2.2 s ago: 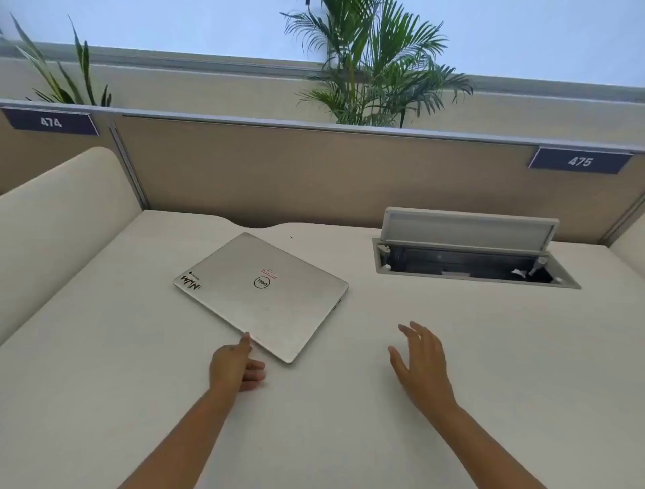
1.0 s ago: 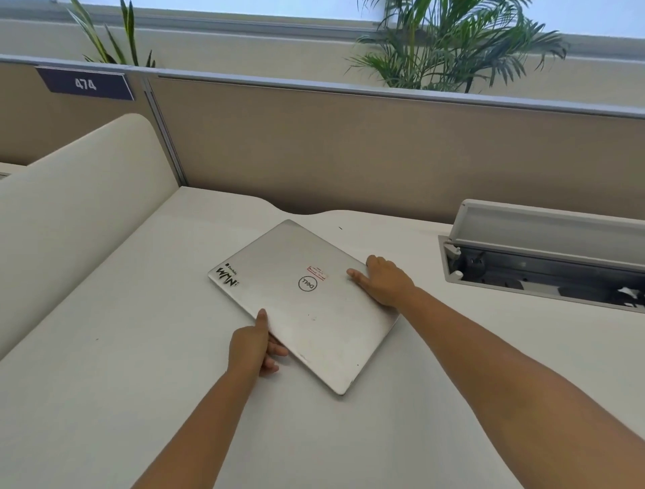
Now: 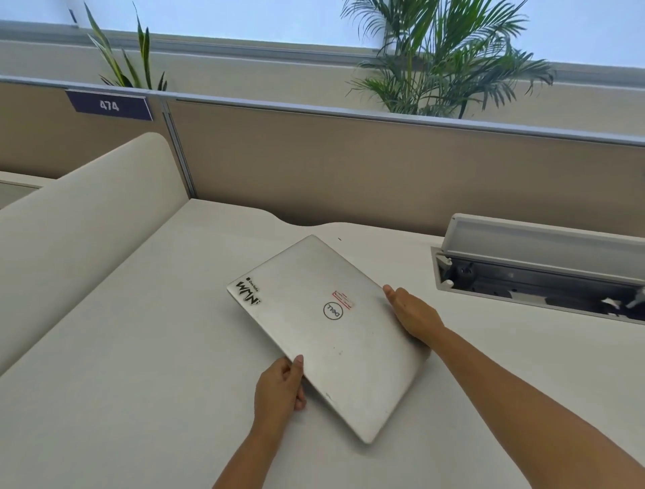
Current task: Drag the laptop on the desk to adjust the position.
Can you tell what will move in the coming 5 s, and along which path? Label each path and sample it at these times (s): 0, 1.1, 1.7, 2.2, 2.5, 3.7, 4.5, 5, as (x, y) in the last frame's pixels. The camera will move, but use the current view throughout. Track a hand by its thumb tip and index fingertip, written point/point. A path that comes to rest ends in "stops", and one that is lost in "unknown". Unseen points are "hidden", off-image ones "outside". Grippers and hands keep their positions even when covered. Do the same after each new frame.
silver Dell laptop: (332, 324) (420, 476) (430, 484) (427, 484) (429, 483) outside (425, 472) (426, 475)
left hand: (299, 357)/(296, 384) outside outside outside outside (357, 443)/(350, 475) (342, 367)/(331, 365) (340, 367)/(335, 374)
right hand: (385, 287)/(392, 308) (487, 404)/(495, 431) (487, 416)/(510, 443) (484, 423)/(504, 435) (486, 425)/(506, 435) outside outside outside

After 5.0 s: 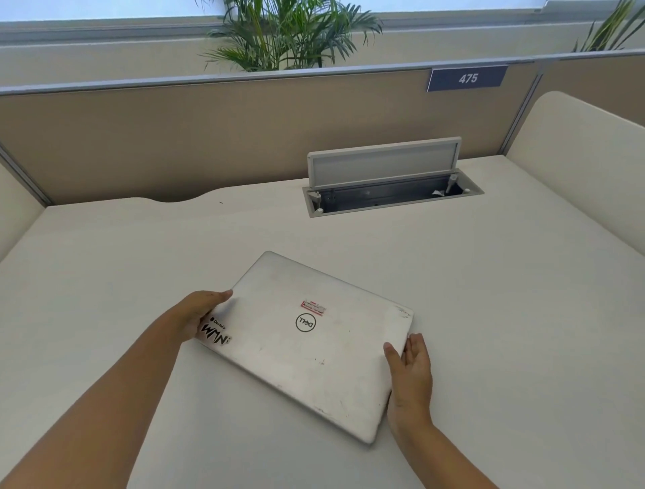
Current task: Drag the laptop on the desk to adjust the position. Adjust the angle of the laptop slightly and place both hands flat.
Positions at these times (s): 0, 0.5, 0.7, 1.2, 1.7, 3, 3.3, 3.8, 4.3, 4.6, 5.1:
silver Dell laptop: (306, 335) (304, 338) (303, 340) (302, 340) (298, 340) (295, 319) stops
left hand: (233, 294)/(234, 303) (225, 307)/(230, 315) (222, 310)/(229, 315) (220, 315)/(232, 314) (217, 312)/(225, 312) (200, 337)/(208, 337) (199, 336)/(209, 336) (200, 337)/(210, 341) (207, 345)/(207, 338) (207, 347)/(206, 335) (193, 354)/(196, 335)
right hand: (386, 346)/(413, 330) (398, 352)/(415, 332) (398, 351)/(412, 330) (400, 349)/(410, 329) (398, 346)/(407, 327) (374, 281)/(372, 266) (373, 281)/(371, 268) (369, 287)/(366, 270) stops

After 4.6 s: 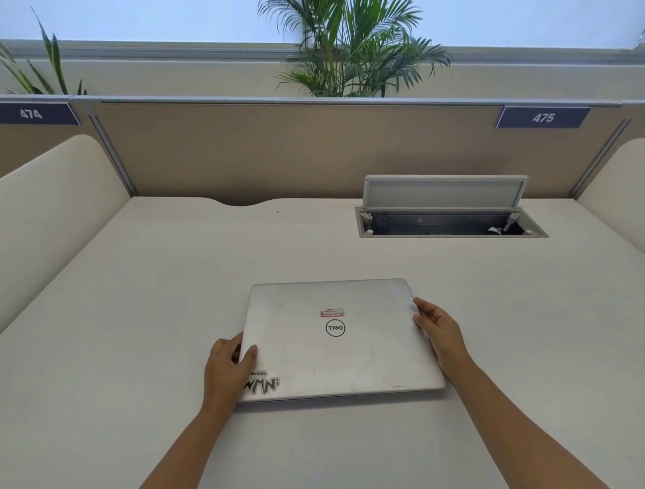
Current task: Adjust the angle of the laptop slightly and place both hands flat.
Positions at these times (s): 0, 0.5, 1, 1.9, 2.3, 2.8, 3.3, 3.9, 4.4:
left hand: (251, 346)/(251, 335) (238, 350)/(243, 333) (231, 352)/(232, 336) (233, 352)/(233, 346) (233, 355)/(234, 350) (240, 359)/(242, 347) (320, 358)/(313, 339) (322, 363)/(315, 337) (329, 365)/(306, 320)
right hand: (414, 317)/(414, 301) (414, 317)/(414, 301) (411, 319)/(411, 302) (405, 317)/(408, 302) (406, 317)/(406, 308) (392, 332)/(398, 310) (345, 368)/(352, 325) (347, 365)/(352, 327) (350, 353)/(370, 312)

